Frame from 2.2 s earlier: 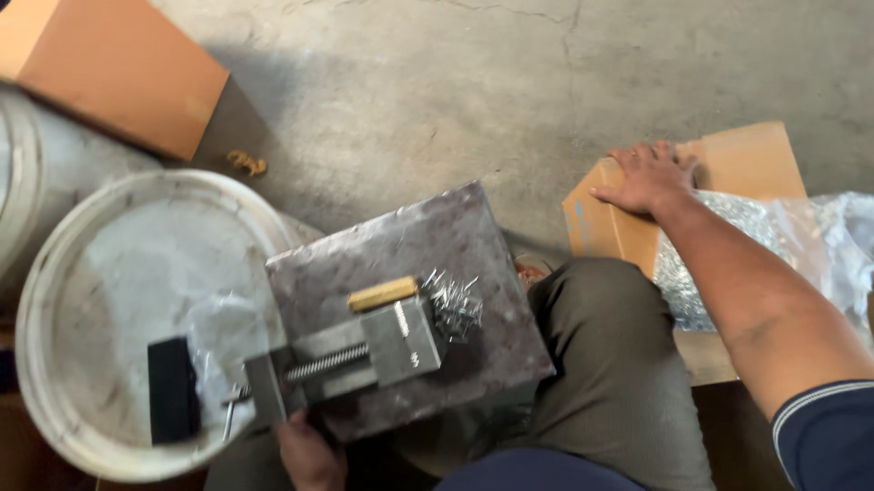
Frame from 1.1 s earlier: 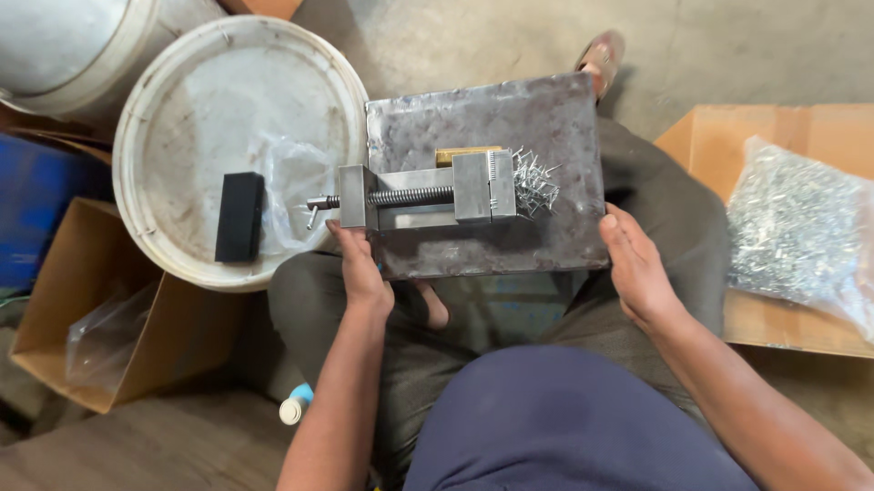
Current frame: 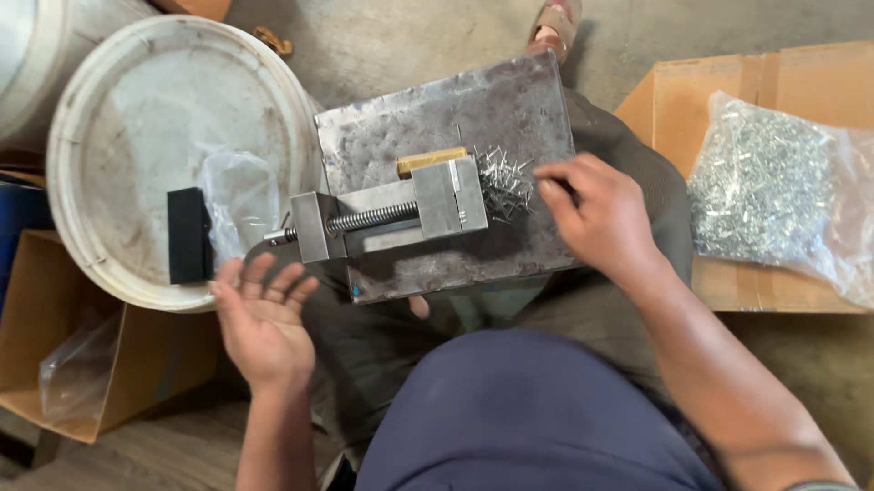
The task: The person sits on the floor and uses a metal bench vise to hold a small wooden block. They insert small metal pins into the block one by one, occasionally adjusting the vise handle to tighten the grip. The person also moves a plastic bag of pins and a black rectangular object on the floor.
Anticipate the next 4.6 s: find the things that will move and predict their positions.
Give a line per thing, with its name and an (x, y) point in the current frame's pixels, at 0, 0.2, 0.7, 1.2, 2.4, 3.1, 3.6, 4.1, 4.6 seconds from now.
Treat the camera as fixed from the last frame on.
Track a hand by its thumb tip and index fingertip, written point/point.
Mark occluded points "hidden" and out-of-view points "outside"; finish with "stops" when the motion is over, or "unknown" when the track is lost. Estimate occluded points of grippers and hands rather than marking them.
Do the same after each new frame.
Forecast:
small metal pin: hidden hidden hidden (508, 235) (508, 260) (500, 226) (532, 238) (499, 269) (465, 217)
small metal pin: hidden hidden hidden (489, 242) (505, 262) (493, 267) (492, 268) (493, 278) (482, 277)
left hand: (212, 292)/(240, 260) (185, 277)/(211, 256) (294, 311)/(288, 291) (491, 266)/(512, 268) (500, 267)/(518, 276) (490, 275)/(497, 294) (483, 277)/(492, 290) (489, 286)/(493, 296) (477, 283)/(484, 298)
right hand: (548, 187)/(543, 175) (527, 188)/(521, 175) (505, 190)/(511, 187) (511, 221)/(522, 217) (512, 257)/(518, 252) (514, 225)/(525, 213) (539, 244)/(535, 232) (501, 267)/(506, 260) (472, 216)/(473, 203)

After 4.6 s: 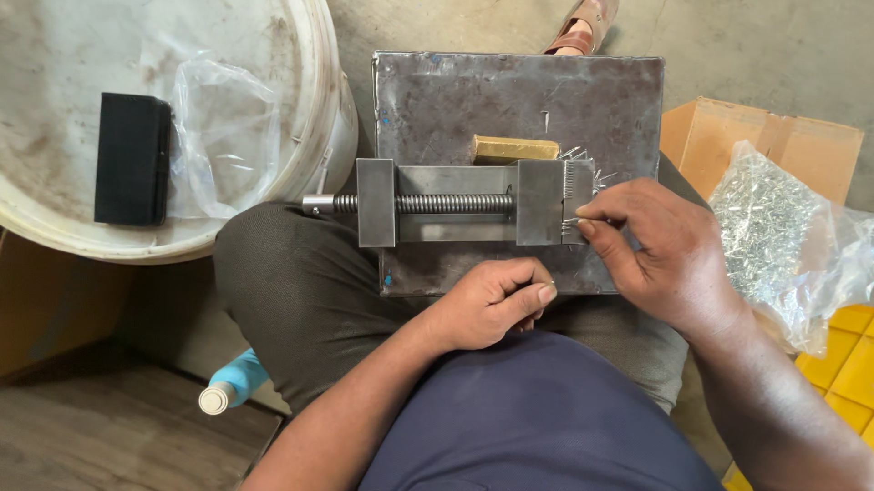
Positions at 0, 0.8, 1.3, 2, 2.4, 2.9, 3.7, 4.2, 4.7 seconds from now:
small metal pin: (550, 284) (553, 298) (599, 248) (571, 218) (571, 216) hidden hidden hidden hidden
left hand: (549, 291)/(546, 305) (551, 304)/(538, 320) (547, 291)/(550, 305) (551, 299)/(552, 304) (552, 300)/(555, 304) (541, 294)/(538, 303) (549, 295)/(542, 304) (577, 270)/(579, 243) (575, 268)/(574, 243)
right hand: (582, 222)/(589, 208) (563, 303)/(558, 290) (608, 252)/(614, 246) (581, 220)/(589, 211) (583, 225)/(584, 207) (603, 239)/(604, 225) (586, 247)/(586, 231) (593, 242)/(606, 233) (601, 245)/(611, 240)

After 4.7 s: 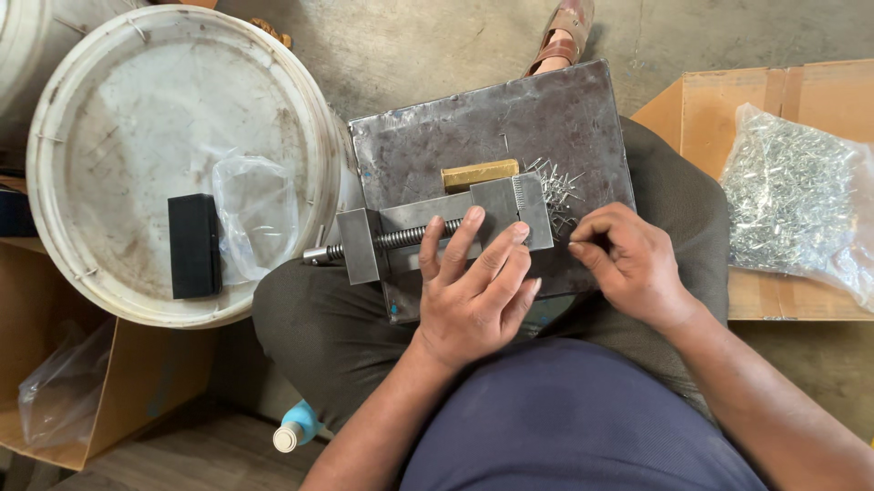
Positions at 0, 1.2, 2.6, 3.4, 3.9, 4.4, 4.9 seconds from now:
steel vise: (441, 229) (441, 229) (457, 219) (450, 218) (442, 224) stops
small metal pin: (569, 243) (574, 256) (526, 232) hidden hidden hidden hidden
small metal pin: hidden hidden hidden hidden hidden (594, 205) (564, 255)
left hand: (535, 271)/(523, 248) (329, 290)/(285, 262) (308, 245)/(334, 250) (326, 240)/(316, 236) (251, 270)/(305, 239) (256, 267)/(304, 235) (332, 297)/(284, 277)
right hand: (572, 245)/(581, 238) (588, 256)/(588, 247) (535, 236)/(535, 226) (584, 198)/(584, 193) (573, 220)/(571, 205) (597, 206)/(601, 197) (604, 253)/(606, 254)

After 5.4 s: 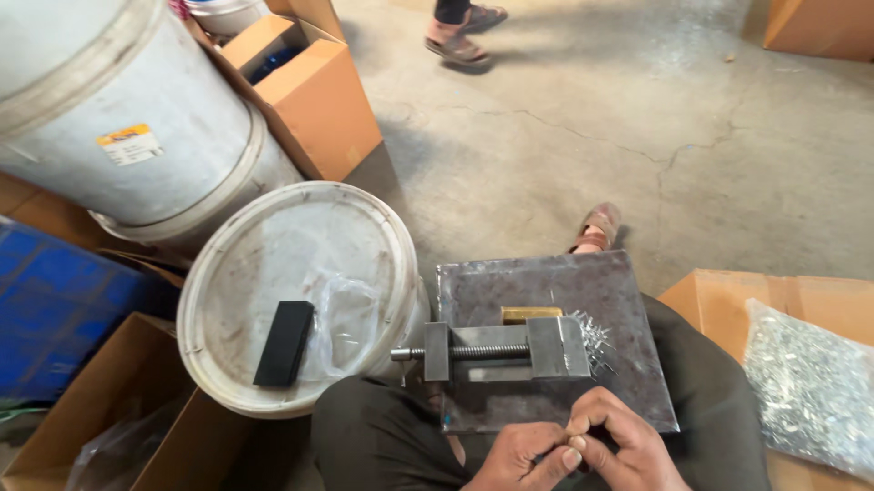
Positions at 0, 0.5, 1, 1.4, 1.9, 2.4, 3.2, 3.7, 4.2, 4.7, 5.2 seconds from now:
small metal pin: (567, 438) (563, 424) (574, 351) (572, 346) (569, 351) (564, 346) hidden hidden hidden hidden hidden
left hand: (580, 456)/(573, 459) (563, 434)/(559, 429) (554, 421)/(554, 417) (555, 426)/(555, 417) (555, 426)/(554, 416) (555, 427)/(553, 418) (552, 422)/(543, 417) (551, 422)/(542, 418) (567, 447)/(558, 433) (557, 435)/(555, 443) (559, 446)/(558, 432)
right hand: (572, 443)/(575, 434) (571, 425)/(572, 418) (585, 348)/(589, 346) (581, 346)/(584, 343) (578, 351)/(581, 347) (574, 354)/(570, 343) (598, 365)/(596, 356) (603, 367)/(605, 361) (567, 434)/(564, 431) (559, 435)/(556, 426) (560, 430)/(558, 427)

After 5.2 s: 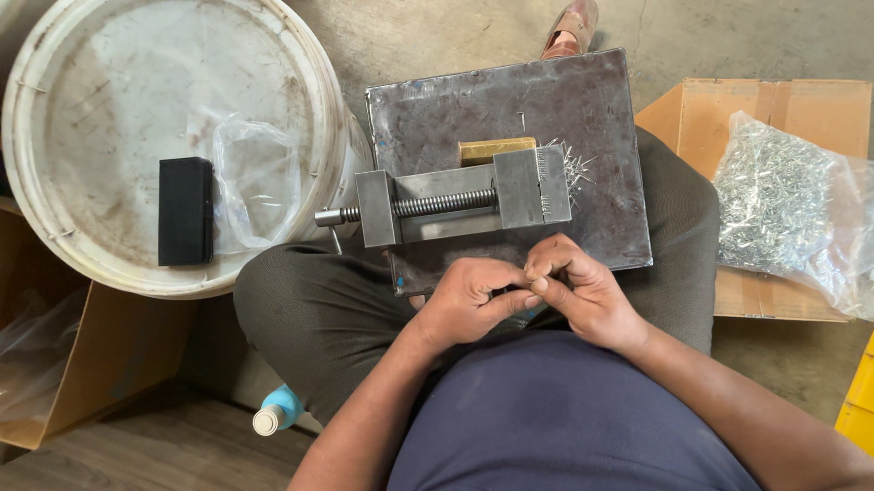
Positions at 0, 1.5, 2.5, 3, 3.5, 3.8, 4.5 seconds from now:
small metal pin: (531, 285) (545, 280) (555, 200) hidden hidden hidden hidden
small metal pin: hidden hidden hidden hidden hidden (586, 171) (569, 261)
left hand: (537, 302)/(536, 287) (539, 290)/(543, 299) (540, 286)/(541, 280) (538, 287)/(537, 278) (544, 285)/(537, 277) (544, 283)/(537, 276) (546, 284)/(543, 256)
right hand: (538, 285)/(537, 282) (550, 277)/(555, 271) (564, 202)/(566, 190) (583, 179)/(573, 164) (597, 176)/(596, 158) (593, 180)/(592, 169) (592, 255)/(585, 261)

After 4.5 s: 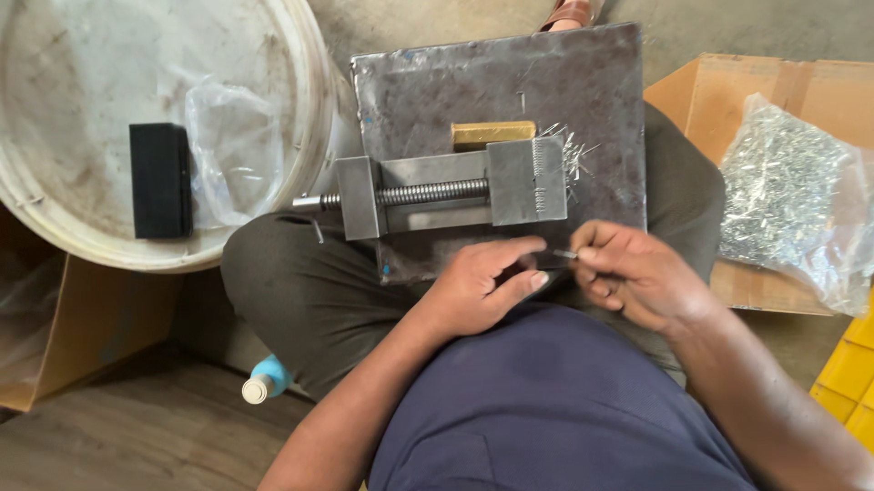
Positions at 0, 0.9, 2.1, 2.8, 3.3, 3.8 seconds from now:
small metal pin: (565, 254) (560, 203) (546, 196) (545, 195) hidden hidden
left hand: (539, 280)/(537, 249) (538, 292)/(539, 278) (534, 297)/(540, 281) (520, 329)/(512, 308) (322, 221)/(301, 191) (330, 237)/(316, 226)
right hand: (590, 249)/(582, 254) (577, 208)/(585, 200) (555, 207)/(563, 193) (565, 209)/(557, 190) (526, 270)/(565, 171) (588, 233)/(621, 176)

